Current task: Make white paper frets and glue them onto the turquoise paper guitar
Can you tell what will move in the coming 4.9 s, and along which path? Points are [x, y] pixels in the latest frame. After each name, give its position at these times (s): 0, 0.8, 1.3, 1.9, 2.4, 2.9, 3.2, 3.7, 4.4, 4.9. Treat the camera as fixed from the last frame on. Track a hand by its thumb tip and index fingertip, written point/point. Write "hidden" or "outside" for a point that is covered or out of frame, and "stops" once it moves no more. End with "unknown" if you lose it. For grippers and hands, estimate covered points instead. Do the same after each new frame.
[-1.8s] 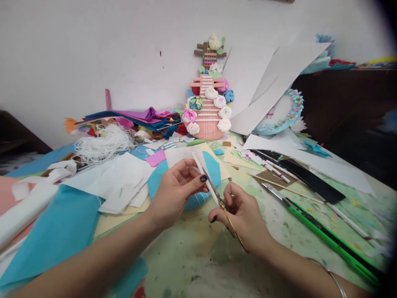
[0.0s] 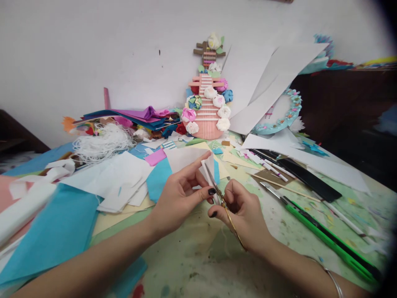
gold-handled scissors: [223, 201] [223, 201] [226, 196] [250, 168] [234, 183] [244, 177] [236, 180] [219, 194] [218, 193] [218, 191]
narrow folded white paper strip: [210, 182] [210, 184] [211, 188] [207, 181] [206, 175] [213, 206] [208, 196] [191, 162] [183, 155] [186, 157]
left hand: [212, 190]/[205, 154] [214, 192]/[201, 154] [211, 188]/[200, 155] [202, 173]/[201, 165] [202, 177]/[202, 173] [214, 199]/[216, 195] [209, 192]/[209, 192] [189, 161]/[186, 161] [183, 157]/[179, 157] [185, 159]/[180, 159]
right hand: [199, 212]/[230, 207] [199, 213]/[232, 208] [204, 201]/[229, 199] [233, 165]/[234, 170] [217, 183]/[216, 185] [223, 183]/[222, 176] [220, 186]/[218, 173] [204, 208]/[208, 194] [204, 211]/[210, 188] [205, 207]/[209, 187]

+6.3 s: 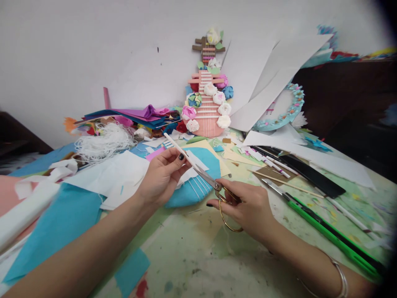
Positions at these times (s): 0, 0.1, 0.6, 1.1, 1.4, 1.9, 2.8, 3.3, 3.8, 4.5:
gold-handled scissors: [218, 188] [218, 188] [219, 188] [220, 187] [225, 185] [220, 188] [222, 187] [223, 187] [232, 184] [240, 174]
narrow folded white paper strip: [185, 155] [185, 155] [190, 159] [190, 159] [191, 161] [198, 165] [202, 169] [203, 169] [202, 167] [220, 199]
left hand: [185, 156]/[180, 155] [185, 156]/[180, 156] [190, 161]/[186, 161] [190, 163]/[186, 161] [190, 163]/[187, 162] [197, 169]/[193, 169] [202, 176]/[198, 172] [202, 176]/[197, 174] [200, 174]/[199, 167] [213, 190]/[214, 193]
right hand: [206, 203]/[210, 186] [205, 203]/[211, 185] [207, 203]/[211, 185] [207, 204]/[212, 186] [208, 200]/[215, 184] [206, 204]/[212, 183] [208, 201]/[214, 181] [208, 200]/[214, 181] [215, 184]/[216, 187] [223, 181]/[222, 170]

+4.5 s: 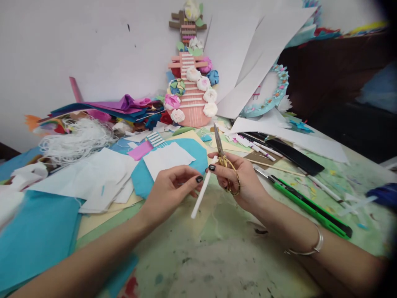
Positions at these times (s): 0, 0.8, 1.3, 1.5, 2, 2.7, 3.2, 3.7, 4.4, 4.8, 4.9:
gold-handled scissors: [223, 161] [206, 186] [204, 181] stops
narrow folded white paper strip: [204, 187] [169, 148] [164, 143] [164, 142] [163, 142] [162, 143] [170, 149] [171, 149] [174, 154] [179, 156] [179, 156]
left hand: [196, 180]/[198, 182] [161, 143]/[160, 145] [159, 143]/[158, 143] [157, 142]/[157, 142] [156, 142]/[155, 142] [158, 142]/[155, 143] [165, 148]/[163, 147] [165, 149]/[163, 148] [168, 151]/[166, 151] [173, 155]/[171, 155] [173, 155]/[172, 155]
right hand: [206, 169]/[206, 158] [185, 208]/[195, 194] [183, 207]/[196, 188] [184, 206]/[197, 185] [185, 204]/[195, 182] [185, 206]/[196, 189] [186, 203]/[194, 182] [188, 200]/[199, 184] [185, 201]/[198, 179] [185, 201]/[199, 182] [185, 201]/[199, 185]

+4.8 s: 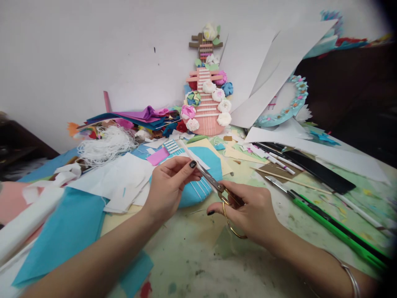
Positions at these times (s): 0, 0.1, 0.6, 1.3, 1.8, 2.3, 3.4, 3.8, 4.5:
gold-handled scissors: [221, 190] [221, 190] [222, 190] [222, 189] [227, 186] [229, 188] [221, 194] [222, 194] [234, 180]
narrow folded white paper strip: [198, 166] [198, 166] [198, 167] [202, 172] [204, 173] [199, 176] [209, 185] [209, 184] [212, 189]
left hand: [192, 165]/[190, 164] [193, 165]/[191, 165] [193, 165]/[190, 166] [195, 167]/[193, 169] [195, 169]/[194, 171] [194, 168]/[192, 173] [205, 179]/[199, 184] [204, 179]/[198, 184] [211, 192]/[213, 192]
right hand: [203, 211]/[214, 193] [203, 211]/[215, 195] [202, 209]/[216, 201] [202, 209]/[216, 201] [207, 199]/[218, 195] [226, 200]/[215, 185] [216, 202]/[209, 198] [214, 201]/[211, 202] [217, 183]/[219, 182]

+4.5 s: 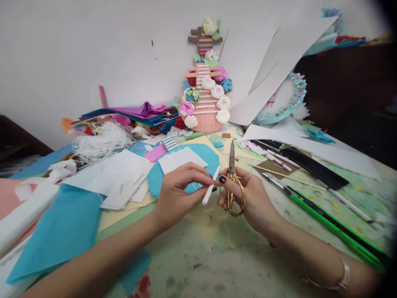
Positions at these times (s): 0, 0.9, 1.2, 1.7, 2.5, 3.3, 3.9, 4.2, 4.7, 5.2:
gold-handled scissors: [233, 176] [234, 174] [226, 185] [222, 186] [225, 185] [237, 171] [229, 168] [263, 172] [337, 282] [259, 177]
narrow folded white paper strip: [211, 185] [214, 187] [187, 154] [185, 152] [183, 151] [165, 145] [168, 148] [128, 138] [175, 166] [228, 191]
white crepe paper sheet: [181, 159] [181, 159] [181, 159] [181, 159] [181, 159] [181, 159] [182, 171] [140, 175] [139, 197] [139, 197]
turquoise paper guitar: [184, 173] [184, 173] [184, 173] [184, 173] [184, 173] [184, 173] [184, 175] [203, 183] [230, 257] [230, 253]
left hand: [210, 188]/[212, 188] [214, 192]/[213, 196] [187, 156]/[185, 159] [187, 157]/[185, 158] [186, 155]/[183, 157] [163, 149]/[167, 152] [170, 165]/[163, 164] [134, 162]/[128, 159] [165, 181]/[162, 184] [218, 199]/[212, 198]
right hand: [216, 179]/[218, 178] [215, 184]/[220, 178] [205, 201]/[224, 195] [205, 198]/[219, 191] [207, 195]/[223, 189] [218, 174]/[232, 182] [208, 177]/[222, 174] [239, 178]/[252, 174] [302, 296]/[318, 291] [241, 195]/[247, 184]

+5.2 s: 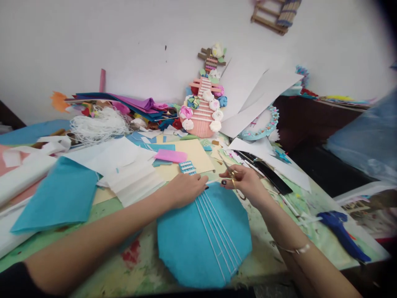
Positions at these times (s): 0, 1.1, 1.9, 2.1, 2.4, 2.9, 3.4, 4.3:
gold-handled scissors: [233, 175] [222, 173] [221, 174] [226, 168] [227, 175] [215, 175] [214, 161] [205, 163]
narrow folded white paper strip: [210, 183] [200, 182] [204, 182] [205, 181] [205, 181] [203, 181] [181, 162] [178, 182]
left hand: [201, 188]/[197, 188] [182, 187]/[184, 187] [185, 189]/[196, 187] [185, 190]/[195, 189] [184, 189]/[195, 188] [184, 191]/[194, 188] [180, 171]/[186, 174] [181, 173]/[183, 177]
right hand: [219, 185]/[224, 179] [210, 180]/[212, 178] [209, 179]/[209, 177] [217, 178]/[217, 172] [227, 184]/[231, 176] [216, 175]/[219, 176] [215, 159]/[214, 163] [206, 162]/[196, 159]

